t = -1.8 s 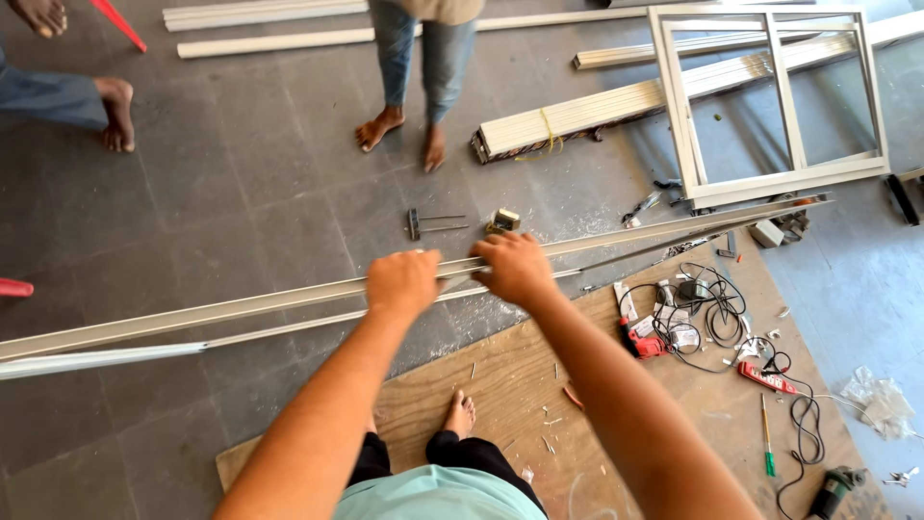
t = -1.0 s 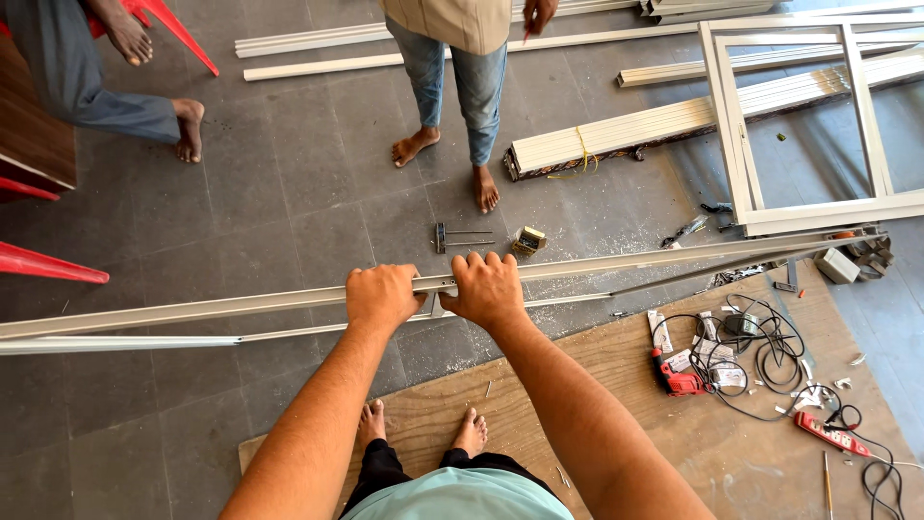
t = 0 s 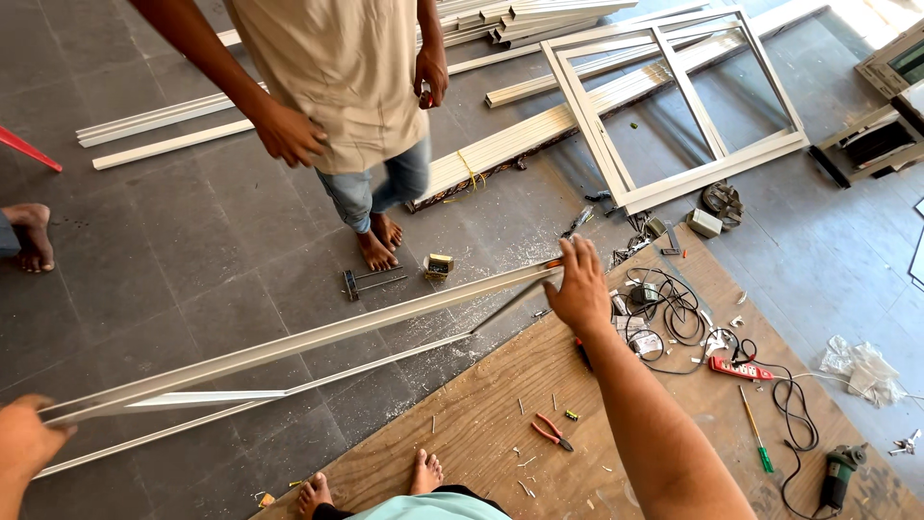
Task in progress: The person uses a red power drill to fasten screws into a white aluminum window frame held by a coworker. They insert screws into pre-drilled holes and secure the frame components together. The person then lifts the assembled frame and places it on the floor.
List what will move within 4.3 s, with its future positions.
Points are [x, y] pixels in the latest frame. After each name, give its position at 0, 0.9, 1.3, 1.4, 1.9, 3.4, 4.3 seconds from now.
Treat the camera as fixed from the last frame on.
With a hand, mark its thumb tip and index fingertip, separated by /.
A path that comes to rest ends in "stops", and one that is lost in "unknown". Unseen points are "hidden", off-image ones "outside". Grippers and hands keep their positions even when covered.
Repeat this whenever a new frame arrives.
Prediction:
long white aluminum window frame: [274, 350] [315, 339] [309, 330] [325, 326] [351, 324] [346, 298] [329, 303]
left hand: [137, 431]/[113, 408] [278, 366]/[261, 341] [267, 360]/[244, 338] [269, 360]/[247, 337] [290, 360]/[268, 346] [294, 342]/[272, 325] [264, 347]/[252, 309]
right hand: [546, 284]/[565, 239] [548, 259]/[568, 239] [537, 256]/[556, 241] [543, 254]/[559, 242] [529, 254]/[550, 244] [462, 286]/[470, 215] [488, 278]/[492, 204]

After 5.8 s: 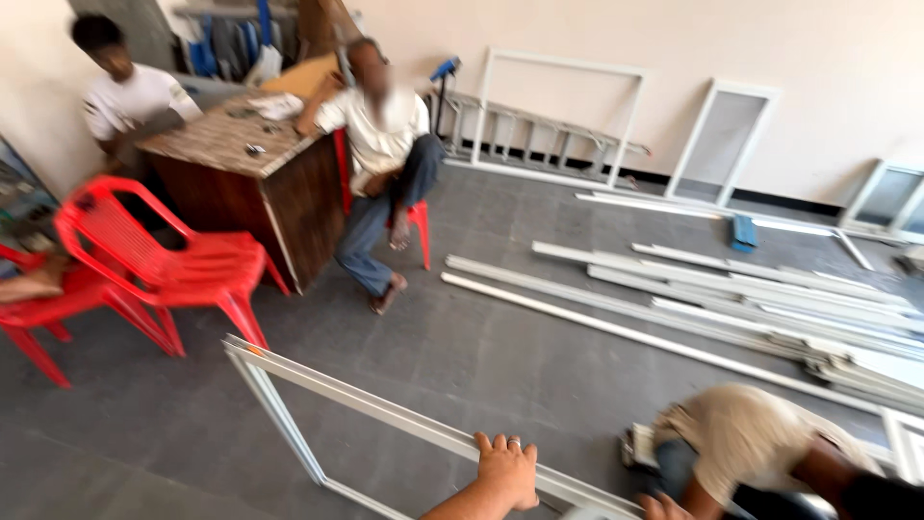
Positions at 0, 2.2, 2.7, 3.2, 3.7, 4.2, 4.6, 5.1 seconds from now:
long white aluminum window frame: [433, 433] hidden [536, 505] outside [585, 511] [575, 513] outside outside

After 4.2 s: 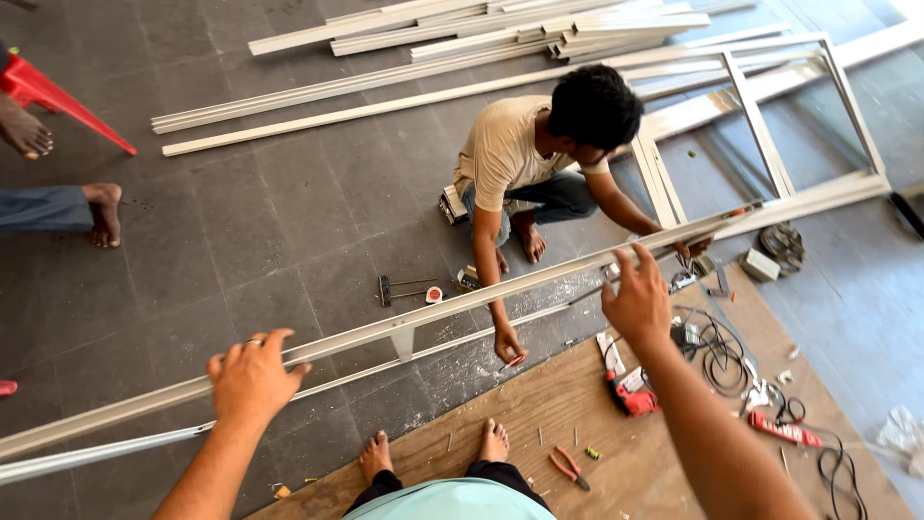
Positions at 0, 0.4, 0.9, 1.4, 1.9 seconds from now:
long white aluminum window frame: [404, 322] [425, 321] [461, 334] [476, 327] [461, 331]
small red-handled tool: [514, 361] [514, 361] [556, 375] [589, 376] [532, 349]
left hand: [312, 368]/[291, 332] [415, 344]/[394, 327] [462, 349]/[445, 330] [465, 345]/[454, 327] [360, 392]/[341, 348]
right hand: [605, 288]/[616, 254] [536, 402]/[534, 375] [530, 411]/[522, 388] [552, 379]/[555, 392] [518, 321]/[514, 326]

